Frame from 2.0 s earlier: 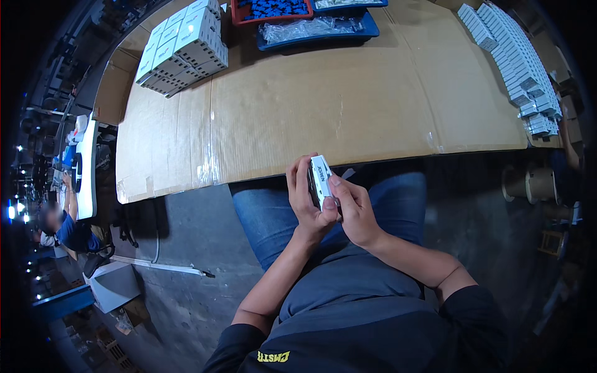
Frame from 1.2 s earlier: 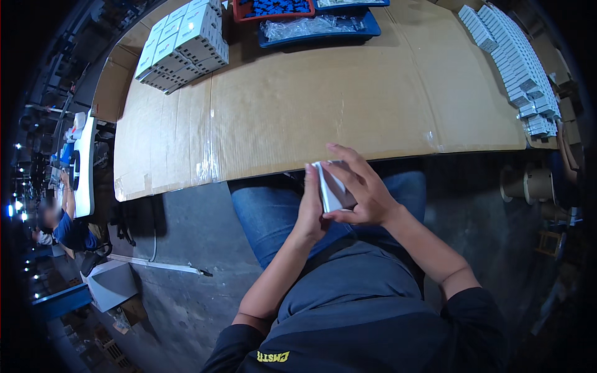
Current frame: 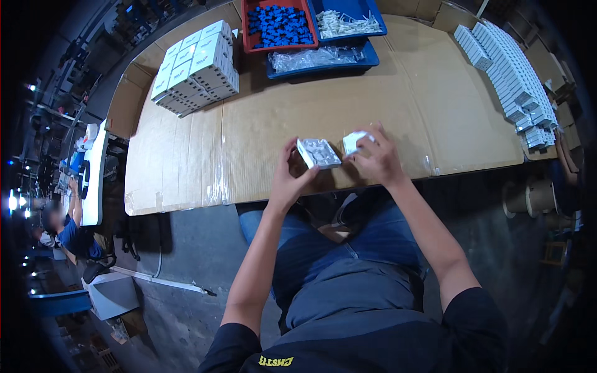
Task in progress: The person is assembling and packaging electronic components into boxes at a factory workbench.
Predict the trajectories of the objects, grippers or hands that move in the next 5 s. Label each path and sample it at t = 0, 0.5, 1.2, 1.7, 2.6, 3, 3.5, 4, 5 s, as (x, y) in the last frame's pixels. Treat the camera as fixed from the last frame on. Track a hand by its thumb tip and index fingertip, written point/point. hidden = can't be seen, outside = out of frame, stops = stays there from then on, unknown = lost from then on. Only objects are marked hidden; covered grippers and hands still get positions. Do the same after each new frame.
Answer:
white square plastic box base: (318, 153) (315, 158) (303, 123) stops
white square plastic lid: (358, 143) (361, 151) (354, 115) stops
small clear plastic bag: hidden hidden hidden hidden (365, 47) (334, 85) (330, 118) (335, 132) (326, 133)
left hand: (314, 168)/(299, 142) (312, 180)/(297, 146) (303, 147)/(285, 114) (305, 147)/(285, 118) (301, 144)/(284, 118) (321, 101)/(322, 94) (330, 116)/(328, 117) (333, 138)/(332, 132) (339, 143)/(329, 117)
right hand: (349, 159)/(361, 148) (365, 170)/(361, 158) (368, 101)/(364, 92) (361, 35)/(360, 34) (371, 48)/(369, 50) (348, 89)/(342, 87) (341, 111)/(334, 105) (341, 133)/(343, 130) (338, 131)/(333, 131)

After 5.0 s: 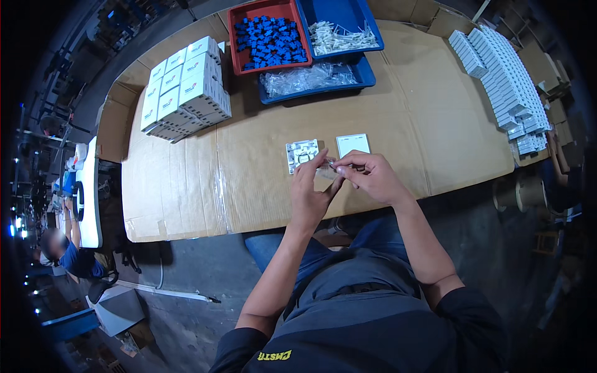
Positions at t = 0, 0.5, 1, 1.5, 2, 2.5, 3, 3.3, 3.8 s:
small clear plastic bag: (327, 171) (321, 179) (335, 190) (338, 185) (340, 184) (340, 176) (330, 177) (333, 183) (331, 184)
small metal screw: hidden hidden hidden hidden (357, 17) (355, 77) (342, 158) (335, 173) hidden
left hand: (340, 178)/(330, 155) (306, 163)/(331, 156) (322, 175)/(346, 180) (330, 170)/(351, 175) (334, 168)/(354, 175) (329, 164)/(349, 166) (318, 165)/(341, 166) (323, 169)/(344, 174) (322, 170)/(340, 176)
right hand: (340, 171)/(334, 168) (354, 141)/(350, 139) (361, 104)/(361, 104) (356, 32)/(352, 31) (357, 22)/(355, 20) (363, 79)/(361, 74) (349, 160)/(344, 156) (341, 172)/(339, 173) (333, 175)/(326, 176)

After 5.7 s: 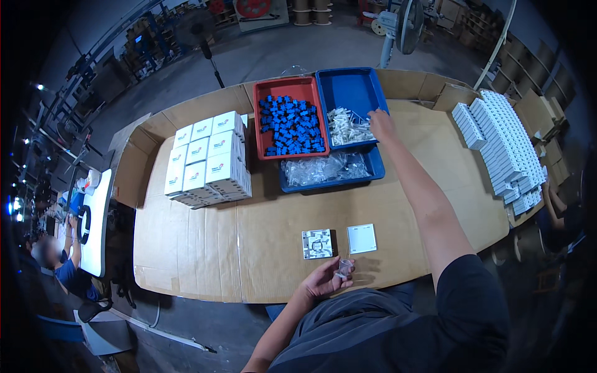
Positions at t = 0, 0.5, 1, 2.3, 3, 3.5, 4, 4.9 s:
white wall plug: hidden (380, 156) (352, 256) hidden hidden hidden hidden hidden
right hand: (373, 120)/(369, 117) (385, 157)/(379, 150) (355, 255)/(355, 253) (347, 266)/(344, 265) (343, 265)/(342, 264) (352, 217)/(347, 218) (362, 119)/(359, 116) (357, 119)/(356, 120)

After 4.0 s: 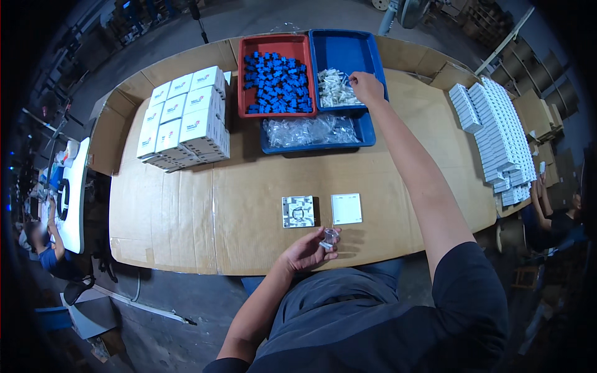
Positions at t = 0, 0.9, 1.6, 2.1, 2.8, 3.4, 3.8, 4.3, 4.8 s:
white wall plug: hidden hidden (380, 105) (333, 214) hidden hidden hidden hidden hidden
right hand: (353, 82)/(351, 78) (349, 82)/(347, 82) (380, 95)/(377, 90) (337, 216)/(337, 211) (332, 235)/(328, 238) (325, 237)/(321, 240) (352, 151)/(350, 150) (360, 93)/(360, 91) (369, 83)/(370, 81)

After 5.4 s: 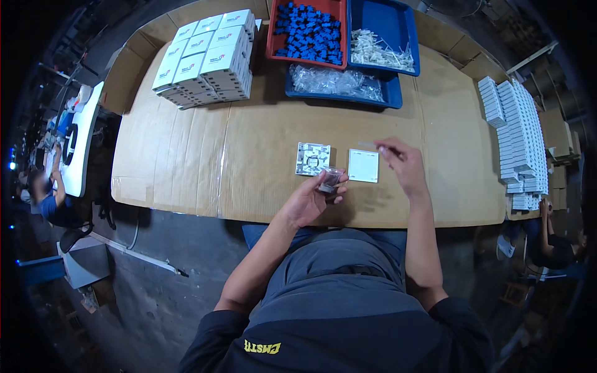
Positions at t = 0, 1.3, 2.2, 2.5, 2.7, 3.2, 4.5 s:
small clear plastic bag: (329, 182) (325, 199) (333, 185) (329, 181) (328, 177) (323, 181) (326, 200)
left hand: (320, 172)/(341, 172) (318, 185)/(337, 186) (326, 182)/(326, 176) (321, 176)/(320, 169) (319, 172)/(318, 166) (313, 172)/(312, 169) (322, 189)/(320, 187)
right hand: (379, 148)/(376, 143) (333, 197)/(330, 194) (340, 182)/(338, 169) (338, 173)/(336, 169) (337, 170)/(337, 165) (333, 172)/(332, 168) (328, 190)/(326, 186)

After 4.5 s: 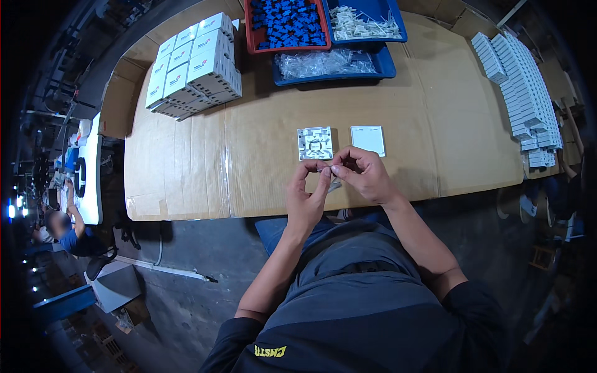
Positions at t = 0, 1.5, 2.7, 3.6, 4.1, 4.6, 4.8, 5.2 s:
small clear plastic bag: (333, 180) (351, 166) (339, 165) (336, 172) (320, 157) (314, 145) (319, 147) (320, 146)
left hand: (328, 170)/(325, 168) (343, 165)/(342, 162) (339, 173)/(333, 160) (329, 181)/(329, 167) (315, 163)/(314, 157) (308, 150)/(306, 146) (310, 161)/(310, 151) (310, 170)/(312, 153)
right hand: (334, 170)/(332, 166) (357, 172)/(357, 157) (349, 171)/(348, 155) (350, 177)/(343, 163) (337, 159)/(332, 152) (327, 145)/(327, 143) (329, 144)/(330, 143) (332, 149)/(334, 147)

